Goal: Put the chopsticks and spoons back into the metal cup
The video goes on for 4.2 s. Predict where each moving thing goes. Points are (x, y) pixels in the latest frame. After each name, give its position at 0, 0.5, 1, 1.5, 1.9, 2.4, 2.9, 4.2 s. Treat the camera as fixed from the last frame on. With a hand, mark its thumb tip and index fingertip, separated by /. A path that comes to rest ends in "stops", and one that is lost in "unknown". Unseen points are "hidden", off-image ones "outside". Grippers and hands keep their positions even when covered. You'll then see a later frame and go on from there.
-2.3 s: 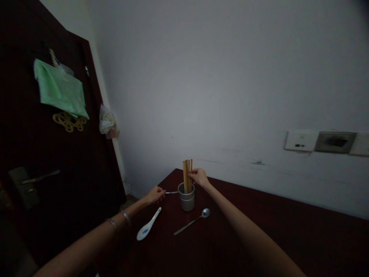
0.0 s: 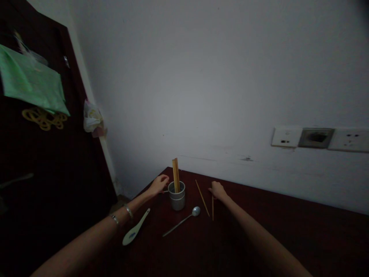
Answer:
wooden chopstick: (213, 202) (217, 210) stops
long bamboo chopstick: hidden hidden hidden (169, 171) (156, 163) (166, 237) (160, 234) (157, 234)
long bamboo chopstick: hidden hidden hidden (171, 172) (156, 164) (165, 243) (189, 255) (196, 260)
left hand: (169, 178)/(169, 179) (176, 174)/(174, 171) (177, 175)/(176, 176) (171, 165)/(169, 165) (157, 153)/(155, 153) (166, 215)/(164, 215) (167, 215)/(164, 215) (180, 177)/(178, 175)
right hand: (210, 189)/(211, 188) (214, 194)/(214, 193) (215, 197)/(216, 193) (220, 193)/(218, 187) (204, 181)/(200, 177) (166, 247)/(167, 241) (197, 269)/(193, 263) (203, 227)/(196, 221)

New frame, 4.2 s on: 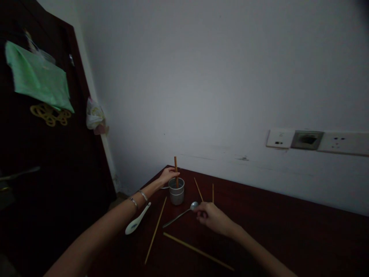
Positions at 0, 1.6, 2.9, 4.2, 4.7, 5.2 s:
metal cup: (177, 192) (189, 172) stops
brown wooden chopstick: (175, 172) (172, 183) hidden hidden hidden (174, 182)
brown wooden chopstick: (177, 172) (174, 182) hidden (184, 178) stops
right hand: (200, 219)/(194, 214) (191, 169)/(191, 167) (261, 213)/(256, 209) (258, 213)/(254, 212) stops

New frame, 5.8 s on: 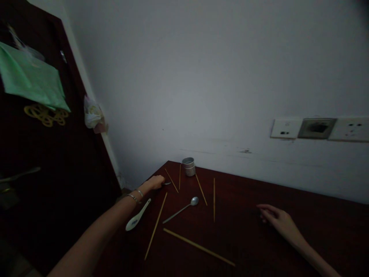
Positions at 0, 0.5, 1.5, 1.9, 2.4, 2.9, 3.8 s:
metal cup: (189, 167) (189, 167) (190, 165) (204, 166) stops
left hand: (161, 185)/(162, 186) (165, 180)/(166, 178) (194, 163)/(184, 153) (208, 163)/(197, 152) (211, 166)/(199, 153) (190, 171)/(189, 164) (192, 187)/(194, 183)
right hand: (261, 210)/(257, 208) (262, 210)/(257, 208) (262, 210)/(256, 207) (262, 210)/(255, 207) (263, 210)/(256, 207) (263, 212)/(256, 210) (234, 256)/(226, 241)

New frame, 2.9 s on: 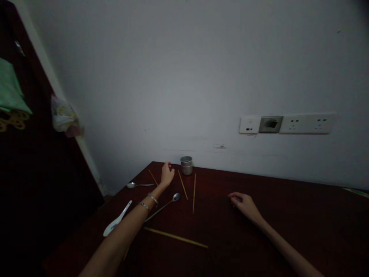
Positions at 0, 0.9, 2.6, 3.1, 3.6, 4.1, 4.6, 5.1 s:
left hand: (172, 169)/(171, 163) (173, 185)/(175, 180) unknown
right hand: (233, 199)/(228, 198) (207, 240)/(201, 228) (192, 242)/(188, 242) (191, 244)/(188, 246) (192, 241)/(189, 240) (236, 226)/(230, 218) (264, 232)/(261, 222) (267, 234)/(262, 222)

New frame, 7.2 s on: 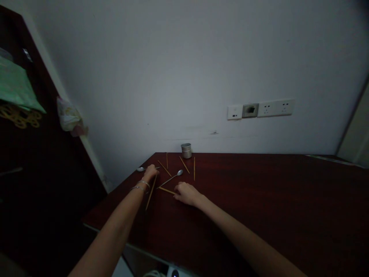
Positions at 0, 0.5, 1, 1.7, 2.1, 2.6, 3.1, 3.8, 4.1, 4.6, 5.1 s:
long bamboo chopstick: (152, 191) (152, 193) (160, 182) (227, 183) (230, 187) (230, 188) (229, 190) (227, 191) (227, 190) (226, 192) (217, 193)
long bamboo chopstick: (175, 194) (176, 194) (186, 182) (234, 182) (231, 185) (228, 187) (228, 188) (226, 189) (226, 188) (224, 190) (217, 192)
left hand: (158, 174)/(155, 172) (156, 178)/(156, 177) (166, 164)/(163, 166) (221, 160)/(220, 161) (222, 164)/(222, 164) (222, 165)/(222, 164) (223, 166)/(222, 166) (226, 166)/(224, 167) (227, 165)/(224, 169) (223, 171)/(222, 174) (217, 175)/(216, 177)
right hand: (174, 197)/(176, 194) (177, 195)/(176, 196) (190, 185)/(188, 185) (233, 173)/(231, 173) (230, 175)/(229, 176) (227, 178)/(226, 179) (227, 179)/(226, 180) (225, 180)/(223, 181) (225, 180)/(224, 180) (223, 181)/(223, 183) (224, 182)/(224, 185)

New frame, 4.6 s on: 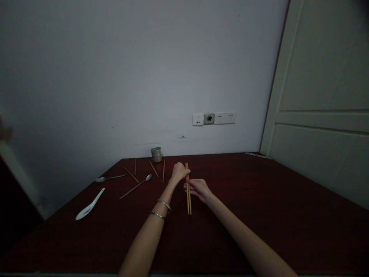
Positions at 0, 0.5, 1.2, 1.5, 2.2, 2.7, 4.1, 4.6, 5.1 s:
wooden chopstick: (154, 168) (154, 168) (154, 168) (154, 168) (154, 168) (154, 168) hidden (153, 167) (167, 161)
wooden chopstick: (163, 172) (163, 172) (163, 172) (163, 172) (163, 172) (163, 172) (163, 171) (168, 167) (187, 164)
long bamboo chopstick: (187, 189) (181, 192) (179, 201) (179, 202) (179, 201) (179, 198) stops
long bamboo chopstick: (189, 189) (184, 192) (182, 201) (182, 202) (181, 201) stops
left hand: (188, 171)/(187, 174) (183, 176)/(182, 178) (182, 183)/(180, 182) (181, 182)/(179, 178) (182, 182)/(180, 179) (178, 173)/(175, 172) unknown
right hand: (187, 180)/(187, 182) (187, 181)/(187, 183) (179, 197)/(177, 195) (179, 197)/(177, 196) (179, 197)/(178, 196) (180, 187)/(179, 190) (162, 170)/(164, 169) (167, 166)/(168, 167) (187, 161)/(186, 165)

